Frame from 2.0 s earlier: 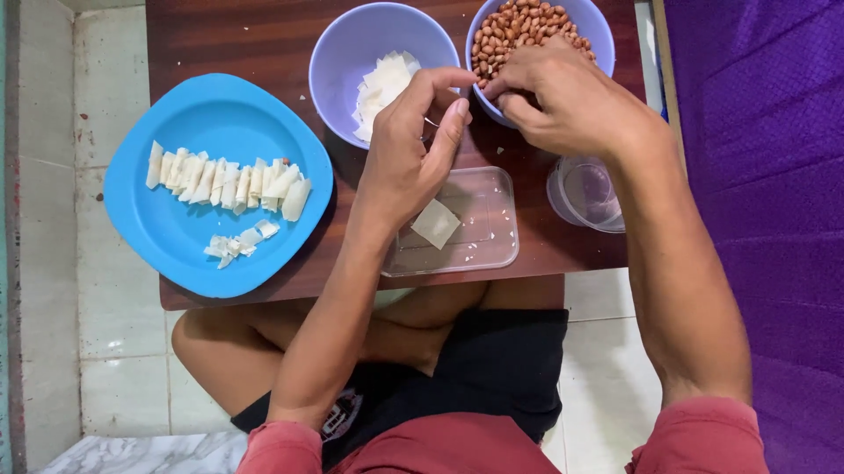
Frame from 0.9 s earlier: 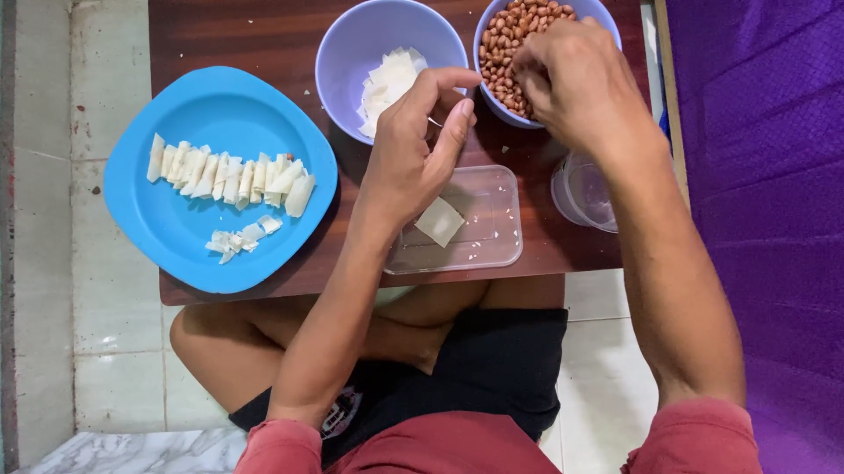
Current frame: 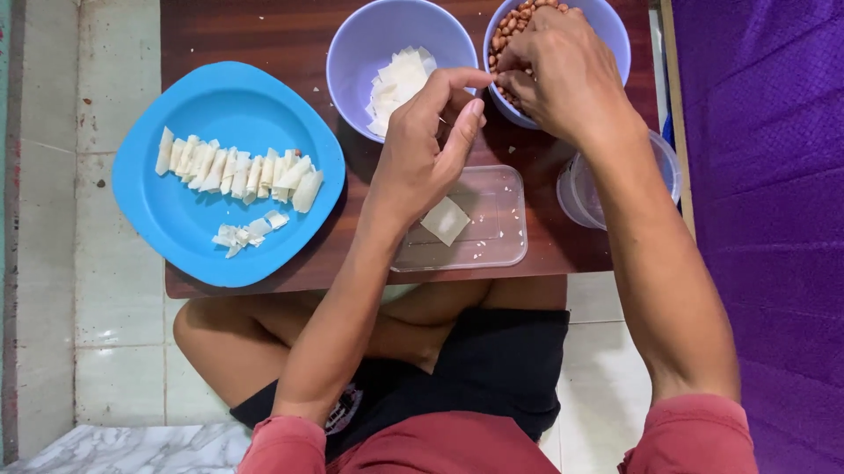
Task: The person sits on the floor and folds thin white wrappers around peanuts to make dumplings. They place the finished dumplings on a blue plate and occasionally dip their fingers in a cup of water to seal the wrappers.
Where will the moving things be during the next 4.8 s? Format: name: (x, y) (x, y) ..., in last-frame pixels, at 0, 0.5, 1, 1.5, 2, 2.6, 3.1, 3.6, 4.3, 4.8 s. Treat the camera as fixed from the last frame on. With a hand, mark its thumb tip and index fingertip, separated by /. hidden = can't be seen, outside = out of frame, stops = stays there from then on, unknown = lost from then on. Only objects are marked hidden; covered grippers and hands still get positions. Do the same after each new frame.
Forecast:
thin white wrapper: (446, 220) (446, 220) (449, 211) (449, 211) (447, 211) (444, 211) (441, 209) (436, 210) stops
left hand: (480, 110)/(489, 85) (456, 179)/(464, 171) (444, 235)/(446, 232) (441, 229)/(442, 234) (449, 232)/(446, 231) (439, 227)/(442, 226) (441, 230)/(439, 225) (440, 228)/(438, 225) (439, 224)/(434, 223) (437, 221)/(434, 220)
right hand: (511, 75)/(514, 69) (504, 171)/(480, 145) (462, 230)/(457, 228) (461, 237)/(456, 229) (456, 230)/(456, 228) (453, 227)/(451, 230) (448, 224)/(448, 222) (447, 219)/(450, 220) stops

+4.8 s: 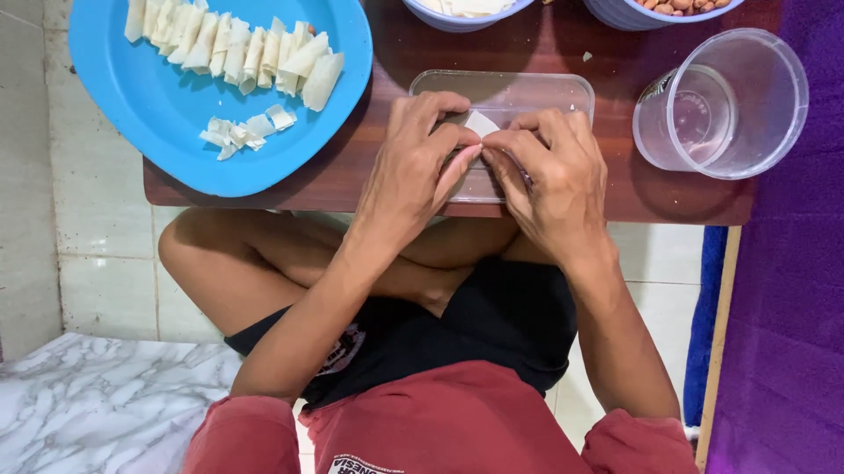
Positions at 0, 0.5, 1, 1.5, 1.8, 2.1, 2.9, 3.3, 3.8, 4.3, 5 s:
thin white wrapper: (480, 126) (481, 128) (479, 127) (477, 125) (475, 127) (469, 132) (465, 133) (466, 135) (465, 143) (454, 152) (474, 147)
left hand: (479, 145)/(475, 144) (480, 147)/(474, 147) (479, 144)/(475, 142) (477, 141)/(471, 139) (478, 141)/(473, 137) (481, 152)/(475, 127) (461, 147)/(459, 139) (462, 147)/(461, 141) (470, 159)/(459, 149) (470, 166)/(446, 133) (471, 165)/(475, 138)
right hand: (486, 143)/(488, 141) (486, 146)/(491, 142) (491, 138)/(493, 142) (483, 131)/(491, 136) (483, 132)/(490, 134) (482, 140)/(482, 133) (473, 143)/(467, 138) (476, 141)/(470, 138) (472, 154)/(469, 147) (466, 165)/(448, 159) (478, 158)/(466, 173)

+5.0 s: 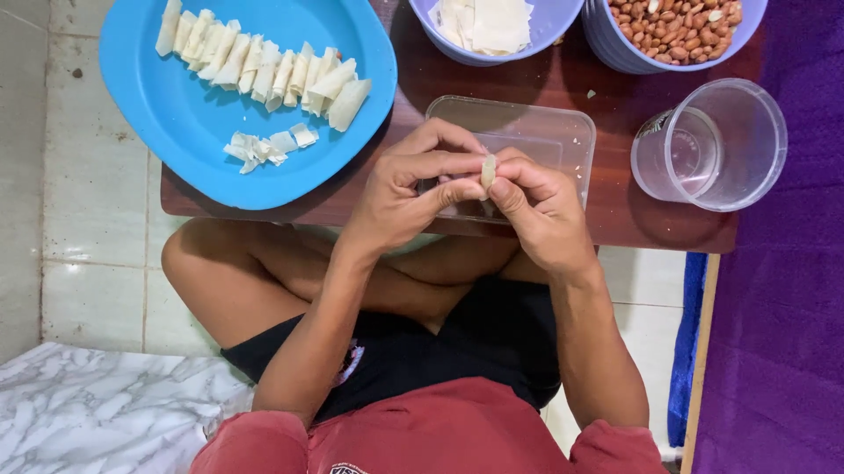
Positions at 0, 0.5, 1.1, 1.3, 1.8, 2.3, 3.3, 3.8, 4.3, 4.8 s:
thin white wrapper: (488, 171) (475, 153) (482, 152) (484, 144) (598, 155) (643, 170) (650, 174) (646, 170) (643, 168) (648, 179)
left hand: (486, 189)/(491, 163) (475, 169)/(478, 155) (480, 170)/(484, 158) (478, 161)/(484, 150) (588, 175)/(595, 160) (633, 184)/(646, 172) (641, 190)/(655, 178) (639, 187)/(649, 175) (635, 185)/(646, 171) (649, 194)/(655, 182)
right hand: (489, 181)/(477, 194) (481, 169)/(480, 151) (497, 152)/(487, 153) (505, 144)/(487, 142) (748, 151)/(739, 130) (743, 178)/(706, 159) (677, 207)/(658, 162) (705, 195)/(730, 188) (684, 197)/(717, 205) (682, 194)/(703, 167)

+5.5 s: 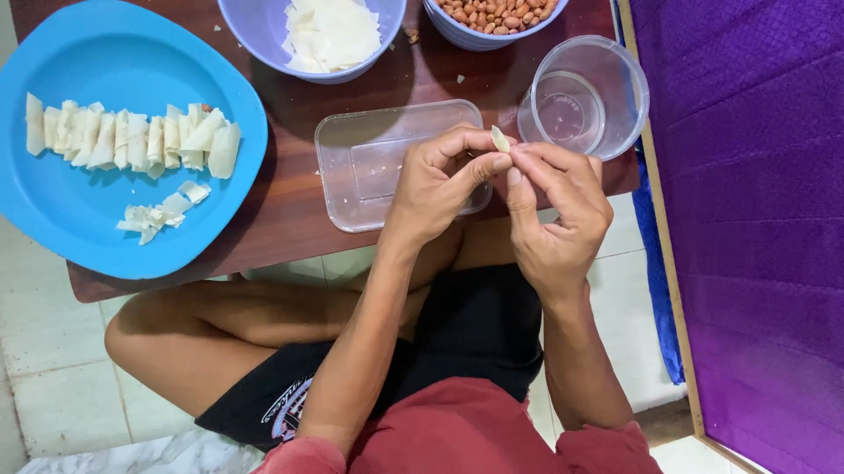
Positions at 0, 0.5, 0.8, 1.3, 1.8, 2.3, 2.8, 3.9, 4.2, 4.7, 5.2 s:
thin white wrapper: (501, 141) (503, 146) (500, 157) (510, 167) (423, 186) (330, 238) (257, 246) (229, 206) (144, 189) (37, 128) (47, 137)
blue plastic plate: (127, 140) (127, 140) (127, 140) (127, 140) (127, 140) (127, 140) (127, 140) (160, 171) (127, 184) stops
left hand: (509, 157)/(513, 145) (513, 163)/(515, 151) (514, 171)/(508, 155) (518, 186)/(507, 157) (427, 200)/(425, 182) (341, 257)/(331, 240) (269, 267)/(253, 230) (228, 278)/(230, 262) (163, 282)/(161, 263) (70, 159)/(55, 131) (84, 158)/(83, 146)
right hand: (510, 164)/(508, 146) (514, 168)/(513, 145) (519, 171)/(510, 159) (513, 175)/(510, 172) (436, 188)/(440, 185) (361, 227)/(365, 208) (300, 230)/(299, 204) (259, 198)/(256, 171) (184, 180)/(164, 154) (80, 130)/(30, 112) (91, 141)/(14, 111)

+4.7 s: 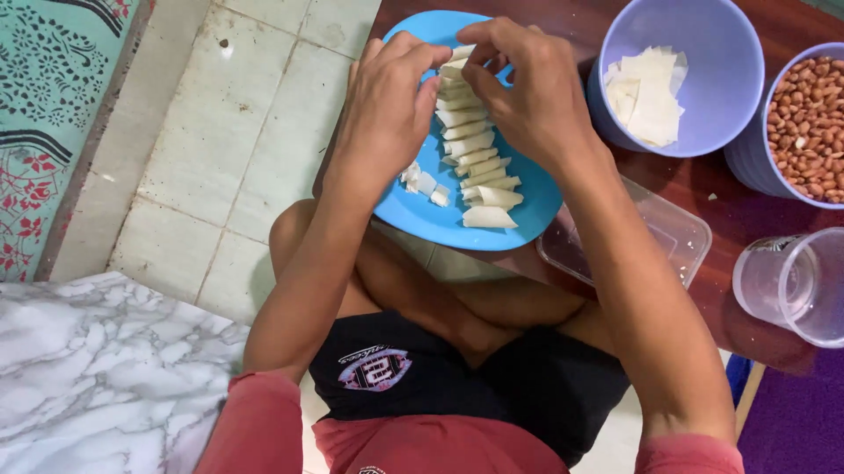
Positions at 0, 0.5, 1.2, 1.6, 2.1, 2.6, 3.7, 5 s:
loosely rolled white wrapper: (489, 219) (489, 219) (489, 219) (497, 219) (483, 252) (463, 254) (646, 268) (630, 267)
left hand: (434, 81)/(448, 56) (434, 84)/(441, 75) (477, 216)/(485, 202) (484, 231)/(489, 214) (460, 259)/(470, 254) (440, 256)/(448, 256) (628, 275)/(641, 275) (643, 256)/(644, 240)
right hand: (472, 70)/(462, 37) (462, 79)/(447, 27) (528, 216)/(522, 190) (519, 237)/(514, 213) (523, 238)/(515, 224) (486, 225)/(490, 228) (640, 282)/(657, 269) (653, 274)/(652, 263)

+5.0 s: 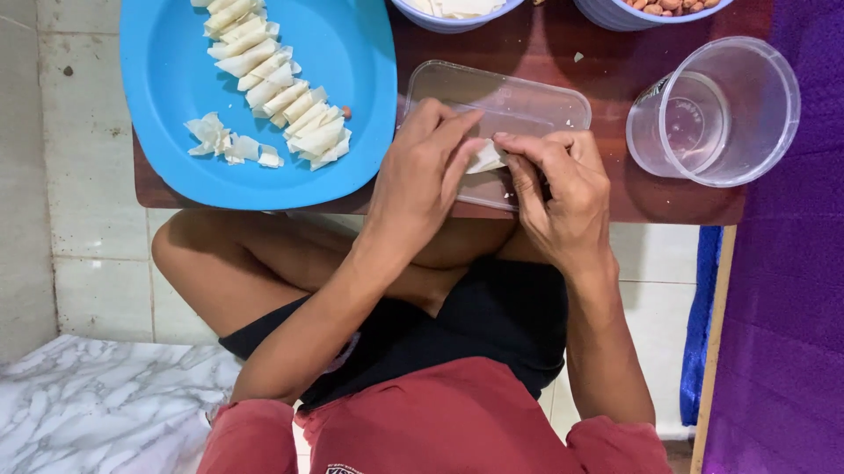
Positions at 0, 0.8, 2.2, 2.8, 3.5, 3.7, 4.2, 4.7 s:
loosely rolled white wrapper: (485, 157) (502, 149) (504, 148) (495, 131) (497, 133) (497, 134) (505, 159) (512, 140)
reddish-brown peanut: hidden hidden hidden hidden hidden hidden (534, 138) (552, 131)
left hand: (481, 140)/(483, 124) (503, 133)/(500, 136) (505, 141)/(518, 102) (491, 165)/(493, 140) (490, 154)/(488, 160) (491, 153)/(488, 159) (526, 172)/(482, 170) (542, 171)/(524, 131)
right hand: (510, 155)/(503, 144) (520, 149)/(520, 142) (540, 140)/(543, 128) (510, 142)/(505, 136) (501, 148)/(502, 149) (500, 147)/(499, 147) (543, 132)/(538, 133) (551, 137)/(553, 123)

